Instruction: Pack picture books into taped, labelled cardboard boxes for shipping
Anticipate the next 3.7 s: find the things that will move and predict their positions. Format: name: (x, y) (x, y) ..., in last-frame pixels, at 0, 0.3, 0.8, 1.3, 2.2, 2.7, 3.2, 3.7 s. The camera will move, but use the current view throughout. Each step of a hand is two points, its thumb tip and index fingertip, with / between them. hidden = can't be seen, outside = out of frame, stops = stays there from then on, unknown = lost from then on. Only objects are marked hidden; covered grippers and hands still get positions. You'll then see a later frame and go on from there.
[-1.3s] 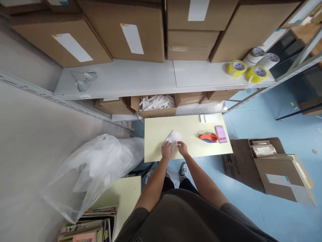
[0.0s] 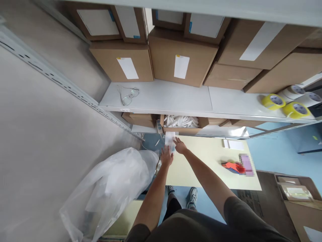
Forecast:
left hand: (172, 153)/(169, 146) (178, 150)/(176, 143) (198, 159)/(194, 148) outside outside outside unknown
right hand: (177, 147)/(172, 140) (188, 148)/(185, 140) (223, 156)/(220, 146) (193, 205)/(183, 192) outside outside outside outside

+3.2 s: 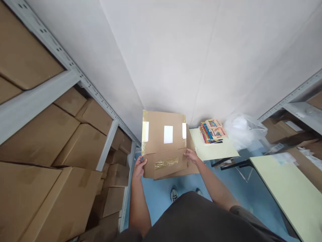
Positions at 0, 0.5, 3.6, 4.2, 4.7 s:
cardboard box with white labels: (165, 144) (238, 142) outside outside outside
left hand: (147, 159)/(145, 157) (200, 147)/(195, 141) (318, 165)/(317, 157) (305, 164)/(305, 162) (305, 163)/(303, 162)
right hand: (184, 154)/(183, 150) (251, 162)/(250, 158) outside outside outside

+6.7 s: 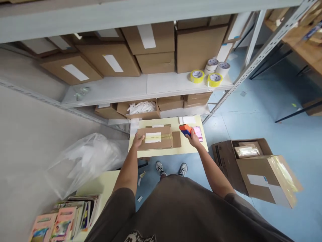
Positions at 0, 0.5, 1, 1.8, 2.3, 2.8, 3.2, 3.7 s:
cardboard box with white labels: hidden hidden (152, 143) (152, 143) (152, 143) (152, 143) (154, 142) (157, 139)
orange and blue tape dispenser: (186, 130) (151, 141) (149, 143) (151, 141) (149, 141) (150, 141) (152, 140) (194, 135)
right hand: (185, 135)/(187, 131) (156, 143)/(161, 140) (156, 143)/(160, 140) (157, 142)/(165, 139) (155, 142)/(162, 140) (156, 141)/(163, 140) (157, 141)/(164, 139) (195, 137)/(199, 136)

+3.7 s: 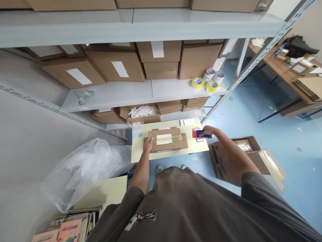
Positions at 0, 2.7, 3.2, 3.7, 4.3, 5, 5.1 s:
cardboard box with white labels: (166, 140) (162, 136) (162, 132) (162, 136) (162, 140) (163, 136) (163, 136)
orange and blue tape dispenser: (201, 134) (189, 142) stops
left hand: (152, 138)/(150, 139) (153, 142)/(148, 138) (152, 145)/(145, 140) (152, 147)/(152, 147) (155, 153)/(152, 143) (154, 147)/(152, 148) (154, 146)/(152, 148)
right hand: (199, 137)/(203, 135) (173, 141)/(175, 138) (177, 144)/(178, 134) unknown

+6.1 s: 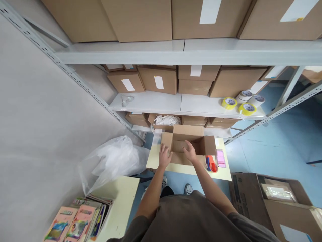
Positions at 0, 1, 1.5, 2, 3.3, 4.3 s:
small white packet in clear plastic: (157, 136) (159, 137) (156, 136) (149, 126) (185, 146) (185, 146)
left hand: (171, 152)/(170, 147) (155, 140)/(156, 140) (151, 136)/(151, 136) (141, 128)/(141, 124) (166, 143)/(165, 137) (169, 151)/(169, 151)
right hand: (184, 147)/(184, 139) (159, 138)/(159, 135) (155, 134)/(158, 132) (146, 128)/(150, 125) (205, 146)/(206, 142) (197, 158)/(200, 156)

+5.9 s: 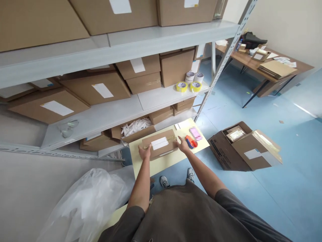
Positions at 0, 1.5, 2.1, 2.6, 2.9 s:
orange and blue tape dispenser: (191, 142) (163, 141) (166, 142) stops
left hand: (150, 145)/(143, 145) (151, 146)/(146, 146) (150, 146)/(149, 145) (156, 141)/(158, 143) (156, 141)/(158, 143)
right hand: (176, 142)/(177, 137) (165, 142)/(169, 142) stops

